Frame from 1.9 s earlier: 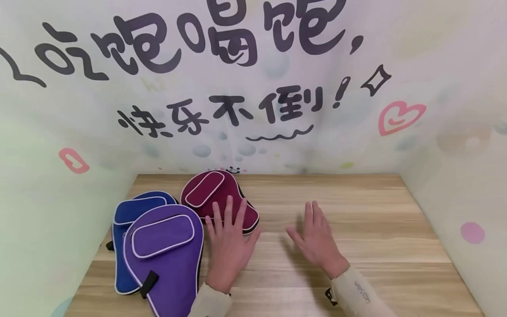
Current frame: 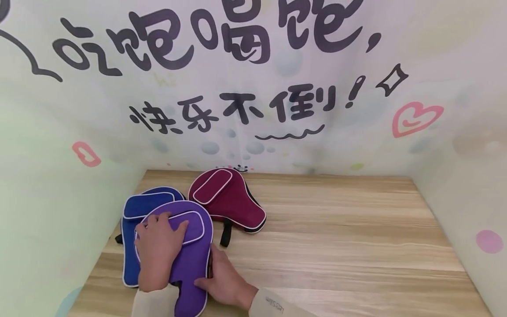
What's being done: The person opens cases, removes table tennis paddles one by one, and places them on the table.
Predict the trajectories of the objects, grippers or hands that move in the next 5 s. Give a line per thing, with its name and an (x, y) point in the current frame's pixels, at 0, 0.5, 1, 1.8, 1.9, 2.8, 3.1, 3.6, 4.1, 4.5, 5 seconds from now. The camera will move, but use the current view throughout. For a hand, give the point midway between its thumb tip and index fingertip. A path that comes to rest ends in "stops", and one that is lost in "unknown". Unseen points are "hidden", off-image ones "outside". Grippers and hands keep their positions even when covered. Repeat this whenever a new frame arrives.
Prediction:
purple paddle case: (181, 253) (192, 248) (261, 229) (313, 254) (313, 254) (308, 250) (309, 250) (309, 251) (312, 253) stops
left hand: (176, 218) (184, 212) (260, 204) (317, 243) (318, 243) (330, 293) (324, 292) (323, 294) (329, 297) (327, 299) (325, 298)
right hand: (198, 257) (215, 252) (282, 240) (332, 270) (331, 270) (308, 208) (285, 206) (272, 215) (276, 221) (277, 216) (303, 203)

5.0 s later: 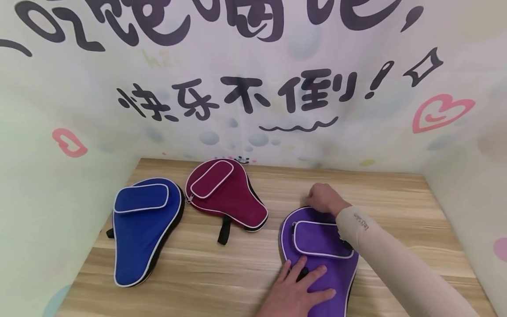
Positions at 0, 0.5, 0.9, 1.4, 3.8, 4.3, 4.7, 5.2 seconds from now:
left hand: (331, 308) (333, 309) (337, 260) (338, 243) (336, 236) (336, 236) stops
right hand: (309, 202) (335, 214) (337, 213) (339, 215) unknown

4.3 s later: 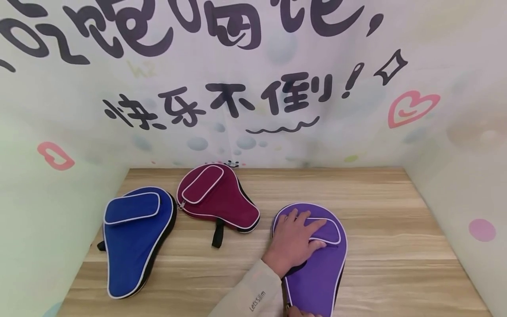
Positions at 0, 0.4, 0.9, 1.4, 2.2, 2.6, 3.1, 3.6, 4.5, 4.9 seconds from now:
purple paddle case: (312, 257) (312, 257) (312, 257) (313, 255) (295, 260) (284, 260) (278, 262) stops
left hand: (324, 230) (325, 232) (325, 234) (318, 229) (262, 228) (245, 237) (209, 226) (275, 229) (264, 236) (264, 236)

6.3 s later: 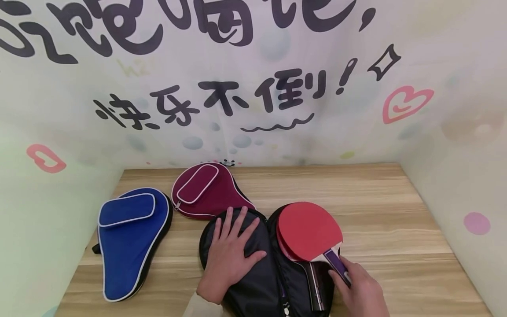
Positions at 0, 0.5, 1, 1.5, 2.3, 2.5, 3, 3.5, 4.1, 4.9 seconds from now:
red paddle with purple handle: (314, 239) (369, 194) (397, 191) (396, 195) (389, 196) stops
dark red paddle with black handle: (305, 260) (305, 260) (305, 260) (305, 260) (305, 260) (305, 260) (305, 260) (310, 237) (315, 235) (392, 185)
right hand: (334, 265) (381, 223) (406, 215) (404, 221) (386, 220) (351, 231) (312, 277) (315, 281) (331, 265) (402, 212)

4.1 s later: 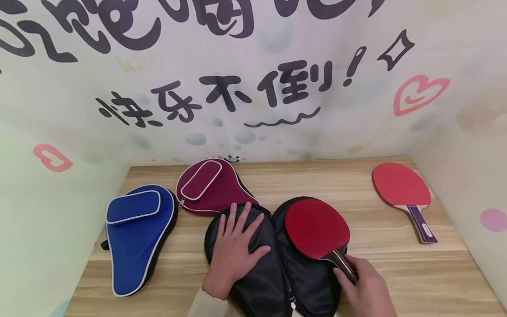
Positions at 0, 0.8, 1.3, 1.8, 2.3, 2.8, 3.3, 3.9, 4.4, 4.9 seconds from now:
purple paddle case: hidden hidden hidden (280, 257) (281, 256) (281, 256) (283, 254) (310, 252) (313, 249) (300, 251)
dark red paddle with black handle: (321, 235) (404, 182) (411, 189) stops
right hand: (338, 263) (414, 209) (425, 214) (424, 216) (400, 209) (348, 216) (344, 219) (343, 216) (349, 208) (329, 223)

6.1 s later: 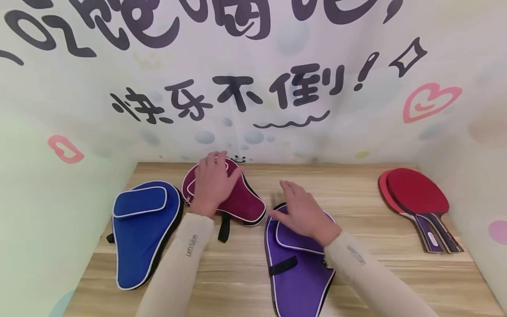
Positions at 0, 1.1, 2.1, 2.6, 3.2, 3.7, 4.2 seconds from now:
maroon paddle case: (223, 191) (221, 189) (266, 200) (308, 238) (308, 249) stops
left hand: (235, 160) (211, 171) (256, 177) (302, 209) (307, 222) (319, 248) (327, 273)
right hand: (275, 197) (243, 207) (284, 232) (322, 283) (327, 287) (343, 208) (278, 187)

